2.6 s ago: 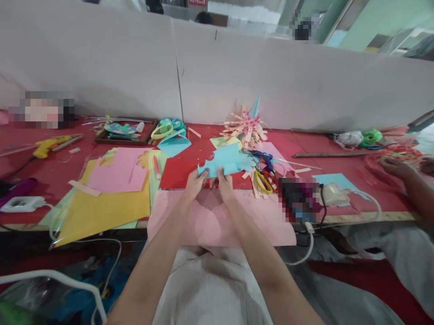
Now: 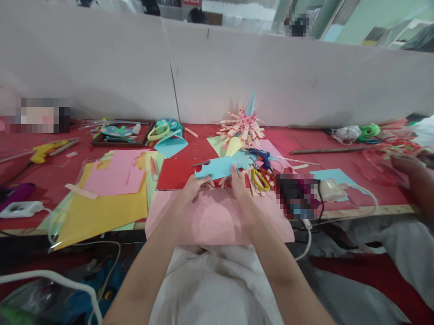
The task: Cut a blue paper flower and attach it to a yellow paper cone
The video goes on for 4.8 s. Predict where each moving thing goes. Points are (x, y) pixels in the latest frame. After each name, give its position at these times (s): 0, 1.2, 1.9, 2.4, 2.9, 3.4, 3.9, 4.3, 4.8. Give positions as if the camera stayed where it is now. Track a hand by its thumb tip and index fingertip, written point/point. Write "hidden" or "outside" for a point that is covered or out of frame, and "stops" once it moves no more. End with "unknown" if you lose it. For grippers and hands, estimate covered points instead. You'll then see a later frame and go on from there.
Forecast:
blue paper sheet with flower cutout: (221, 167) (222, 168) (217, 154) (217, 154) (220, 163) (220, 162) (221, 160) (218, 162) (217, 164)
left hand: (213, 176)/(211, 181) (218, 179)/(214, 184) (213, 174)/(205, 183) (212, 174)/(204, 183) (211, 171)/(206, 178) (210, 170)/(206, 175) (200, 166)/(204, 174) (211, 174)/(209, 171) (214, 178)/(213, 177)

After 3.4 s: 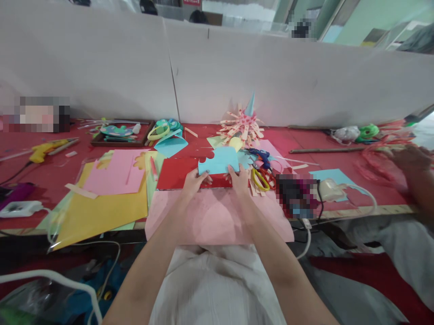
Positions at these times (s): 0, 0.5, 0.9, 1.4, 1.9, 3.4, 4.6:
blue paper sheet with flower cutout: (220, 162) (221, 160) (218, 162) (217, 164) (212, 169) (200, 170) (198, 168)
yellow-handled scissors: (258, 178) (258, 178) (258, 178) (258, 178) (258, 178) (258, 178) (250, 172)
left hand: (211, 170)/(207, 175) (201, 166)/(204, 174) (211, 174)/(209, 171) (214, 178)/(213, 176) (209, 172)/(210, 176) (207, 176)/(201, 183) (203, 174)/(197, 180)
right hand: (228, 165)/(231, 168) (228, 165)/(232, 168) (237, 162)/(232, 163) (227, 168)/(225, 170) (222, 171)/(221, 174) (259, 177)/(264, 173) (241, 167)/(250, 171)

